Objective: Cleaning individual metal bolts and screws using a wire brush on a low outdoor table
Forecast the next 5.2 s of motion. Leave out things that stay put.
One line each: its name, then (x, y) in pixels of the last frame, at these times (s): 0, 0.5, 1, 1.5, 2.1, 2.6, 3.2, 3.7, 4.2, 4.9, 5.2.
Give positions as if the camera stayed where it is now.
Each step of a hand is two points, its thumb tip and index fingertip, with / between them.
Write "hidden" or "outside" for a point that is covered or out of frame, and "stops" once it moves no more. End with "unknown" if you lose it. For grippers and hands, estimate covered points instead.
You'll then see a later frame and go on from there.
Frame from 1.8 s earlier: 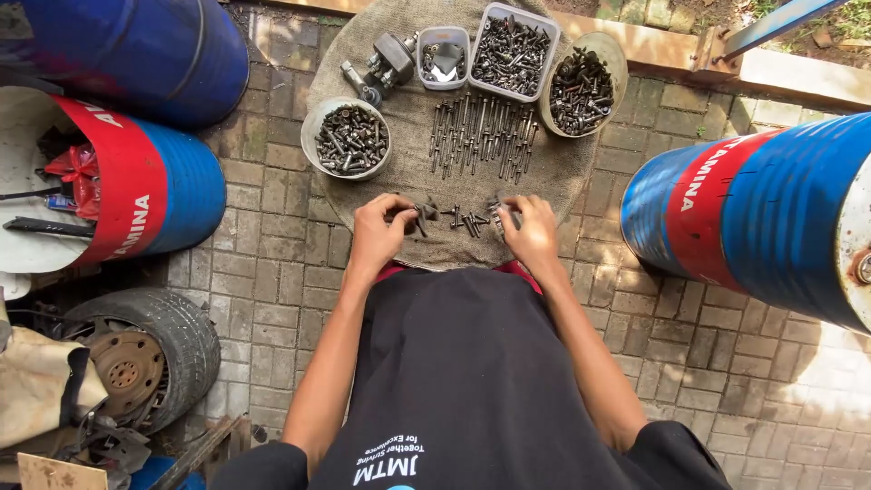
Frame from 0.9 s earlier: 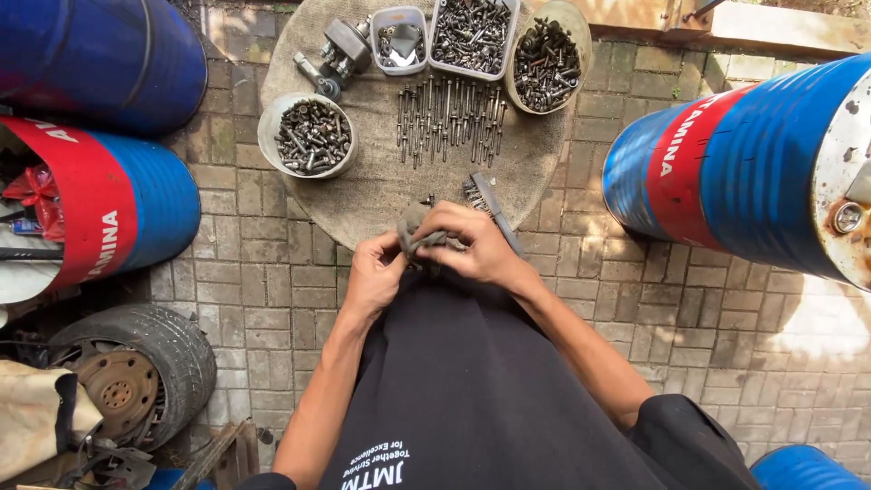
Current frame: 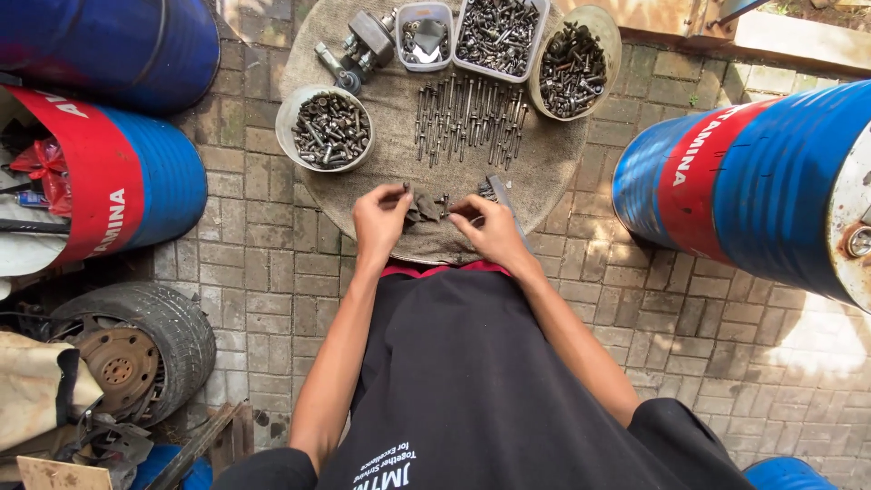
wire brush: (499, 199) (512, 201) (517, 204) (514, 202) (515, 205) (507, 198) (560, 220) (590, 244) (660, 372) (730, 401) (689, 372)
dirty grey rag: (423, 211) (423, 211) (423, 211) (423, 211) (423, 211) (396, 212) (391, 240) stops
steel bolt: (406, 189) (411, 152) (413, 156) (413, 156) (415, 158) stops
steel bolt: hidden hidden hidden hidden hidden (438, 203) (436, 204) (478, 234) (511, 272) (499, 293) (503, 295)
left hand: (409, 197)/(404, 187) (414, 158)/(412, 152) (418, 159)/(415, 155) (415, 158)/(415, 155) (413, 158)/(410, 156) (398, 223)/(389, 203) (437, 209)/(435, 203) (480, 232)/(483, 226) (517, 263)/(515, 269) (514, 285)/(517, 293) (492, 291)/(506, 295)
right hand: (451, 218)/(450, 210) (521, 231)/(522, 226) (525, 221)/(523, 217) (526, 220)/(523, 217) (527, 219)/(525, 216) (488, 224)/(508, 199) (542, 217)/(549, 211) (564, 201)/(555, 227) (538, 252)/(544, 263) (543, 237)/(545, 231) (555, 224)/(583, 228)

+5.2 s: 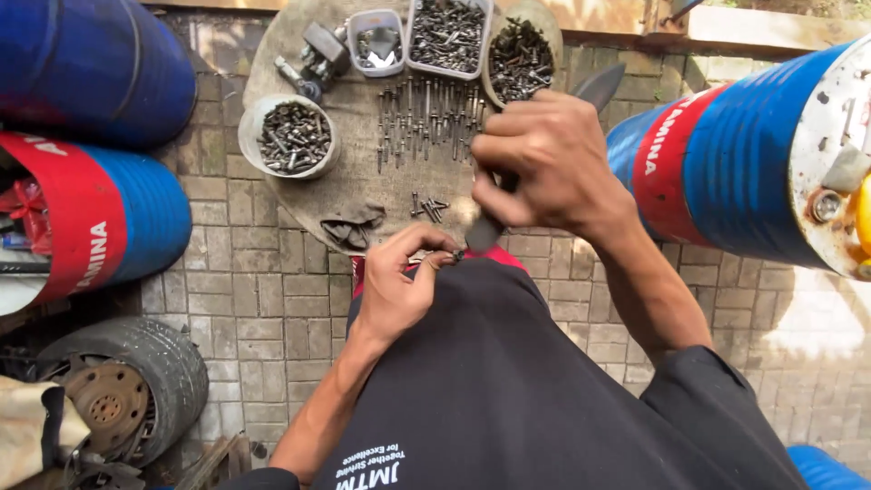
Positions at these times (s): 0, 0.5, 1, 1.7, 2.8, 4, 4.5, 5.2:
wire brush: (506, 193) (496, 201) (529, 225) (518, 247) (457, 200) stops
dirty grey rag: (352, 229) (352, 229) (352, 229) (352, 229) (357, 218) (391, 244) (396, 251) (370, 245)
steel bolt: (449, 256) (452, 256) (482, 263) (485, 255) (369, 210) hidden hidden hidden
left hand: (438, 253)/(451, 255) (449, 246)/(453, 260) (484, 257)/(486, 263) (488, 252)/(488, 256) (368, 213)/(367, 212) (377, 253)/(380, 247) (374, 237)/(387, 232) (345, 233)/(352, 238)
right hand: (482, 173)/(508, 172) (466, 173)/(486, 183) (516, 176)/(547, 198) (502, 204)/(522, 231) (447, 164)/(458, 191) (399, 247)/(390, 238) (389, 242)/(390, 226) (361, 245)/(363, 232)

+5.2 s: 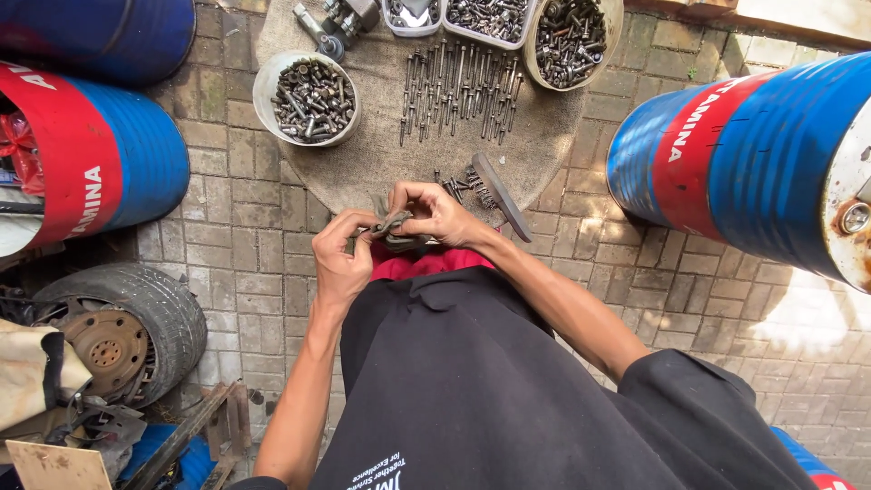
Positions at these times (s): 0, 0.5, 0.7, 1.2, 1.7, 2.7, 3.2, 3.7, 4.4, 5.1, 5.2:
wire brush: (498, 195) (498, 195) (498, 195) (498, 195) (510, 181) (561, 200) (560, 200) (557, 201) (559, 202) stops
dirty grey rag: (393, 229) (366, 191) stops
steel bolt: hidden hidden (374, 207) (480, 200) (478, 186) (474, 128) (475, 124) (473, 124) (473, 123) (462, 124) (461, 124)
left hand: (374, 222)/(381, 228) (354, 204)/(349, 201) (383, 202)/(379, 194) (482, 194)/(477, 188) (490, 183)/(484, 180) (486, 131)/(485, 129) (489, 129)/(486, 127) (488, 129)/(485, 129) (488, 128)/(487, 127) (482, 130)/(482, 127) (465, 149)/(463, 144)
right hand: (388, 234)/(390, 220) (415, 203)/(412, 189) (438, 218)/(436, 211) (486, 203)/(489, 198) (497, 203)/(504, 193) (555, 221)/(564, 208) (552, 223)/(561, 208) (550, 223)/(560, 209) (550, 222)/(559, 207) (553, 222)/(562, 206) (558, 220)/(567, 203)

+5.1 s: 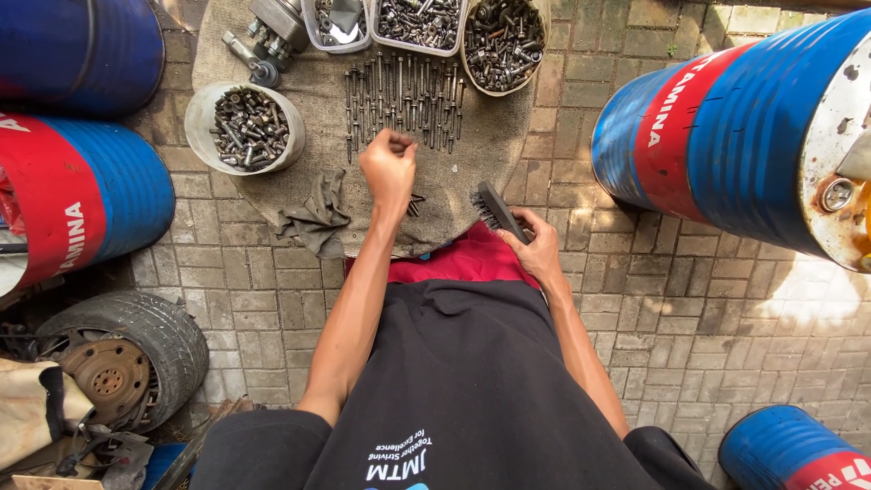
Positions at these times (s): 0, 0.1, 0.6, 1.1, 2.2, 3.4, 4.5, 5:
wire brush: (498, 212) (502, 211) (491, 184) (467, 202) (370, 276) (408, 275) (374, 296) (394, 250)
steel bolt: hidden hidden (381, 213) (367, 209) (322, 308) (347, 265) (340, 280) (358, 300)
left hand: (414, 145)/(413, 142) (397, 166)/(394, 161) (393, 214)/(388, 212) (374, 210)/(376, 201) (314, 291)/(321, 307) (342, 276)/(346, 272) (333, 270)/(345, 284) (353, 284)/(364, 301)
right hand: (497, 231)/(506, 213) (502, 228)/(510, 211) (499, 200)/(503, 187) (491, 179)/(471, 207) (372, 225)/(396, 228) (367, 228)/(402, 245) (337, 278)/(379, 272) (363, 220)/(407, 231)

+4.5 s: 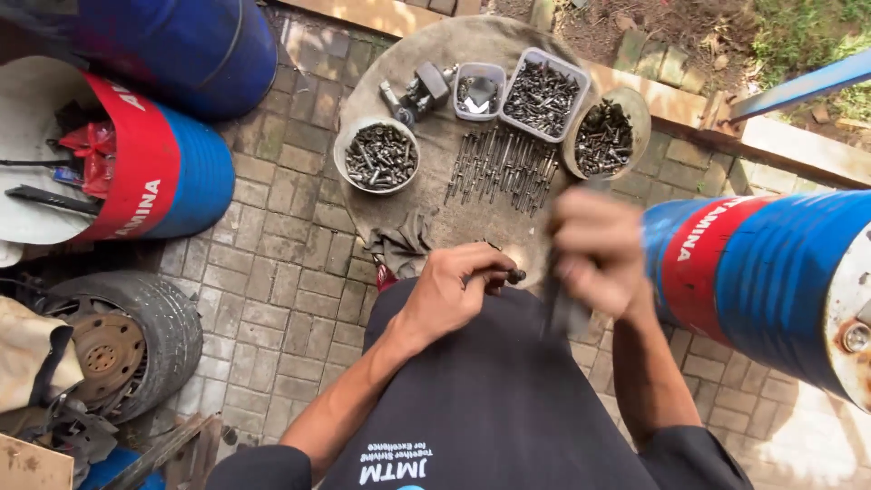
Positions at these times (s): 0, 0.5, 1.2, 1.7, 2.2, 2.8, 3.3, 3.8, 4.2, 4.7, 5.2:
wire brush: (569, 286) (600, 252) (600, 267) (593, 289) (580, 292) (577, 264) (542, 287) (525, 294) (553, 213) (554, 215) (473, 234)
steel bolt: (510, 275) (526, 294) hidden hidden hidden hidden hidden hidden (481, 276) (484, 279) (401, 225)
left hand: (504, 267)/(516, 279) (523, 280)/(532, 296) (517, 283)/(527, 293) (491, 276)/(504, 281) (507, 256)/(523, 265) (510, 269)/(520, 280) (489, 258)/(494, 279) (475, 258)/(484, 283) (471, 263)/(485, 288) (474, 267)/(484, 283) (398, 229)/(400, 223)
right hand: (551, 262)/(565, 271) (581, 224)/(610, 241) (557, 272)/(569, 273) (560, 297)/(573, 292) (551, 294)/(573, 296) (536, 263)/(556, 275) (505, 293)/(524, 298) (491, 308)/(526, 309) (529, 203)/(564, 211) (527, 207)/(555, 213) (461, 200)/(475, 224)

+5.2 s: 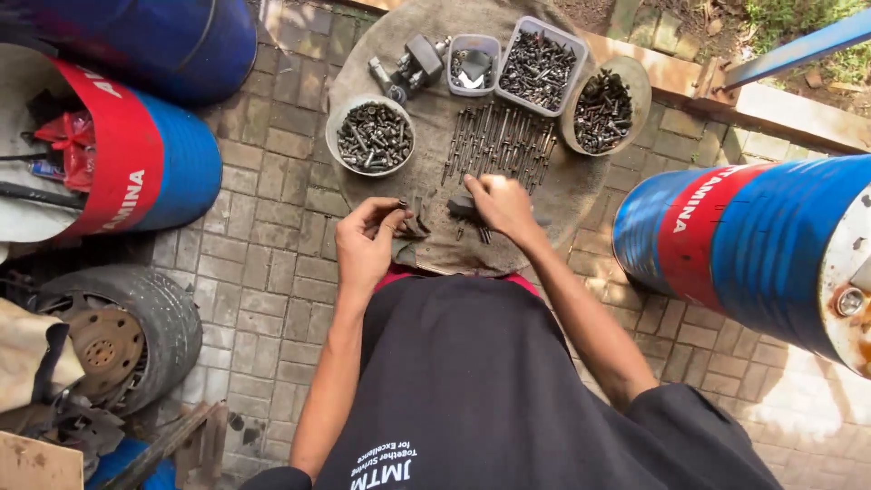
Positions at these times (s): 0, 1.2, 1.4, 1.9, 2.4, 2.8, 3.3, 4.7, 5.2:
wire brush: (476, 214) (484, 233) stops
dirty grey rag: (408, 231) (402, 222) (402, 234) (406, 264) (402, 263) (396, 229) (426, 245) stops
steel bolt: (404, 207) hidden hidden hidden hidden hidden (416, 229) (554, 206) (546, 201)
left hand: (402, 211)/(403, 205) (388, 231)/(392, 232) (385, 235)/(392, 244) (399, 276)/(394, 287) (392, 270)/(387, 284) (375, 236)/(380, 233) (418, 231)/(413, 229) (423, 214)/(388, 181) (424, 214)/(388, 180)
right hand: (463, 179)/(478, 203) (398, 234)/(394, 218) (391, 236)/(403, 241) (392, 268)/(410, 271) (397, 274)/(407, 269) (399, 223)/(396, 227) (419, 237)/(419, 234) (544, 202)/(544, 207) (541, 198)/(544, 202)

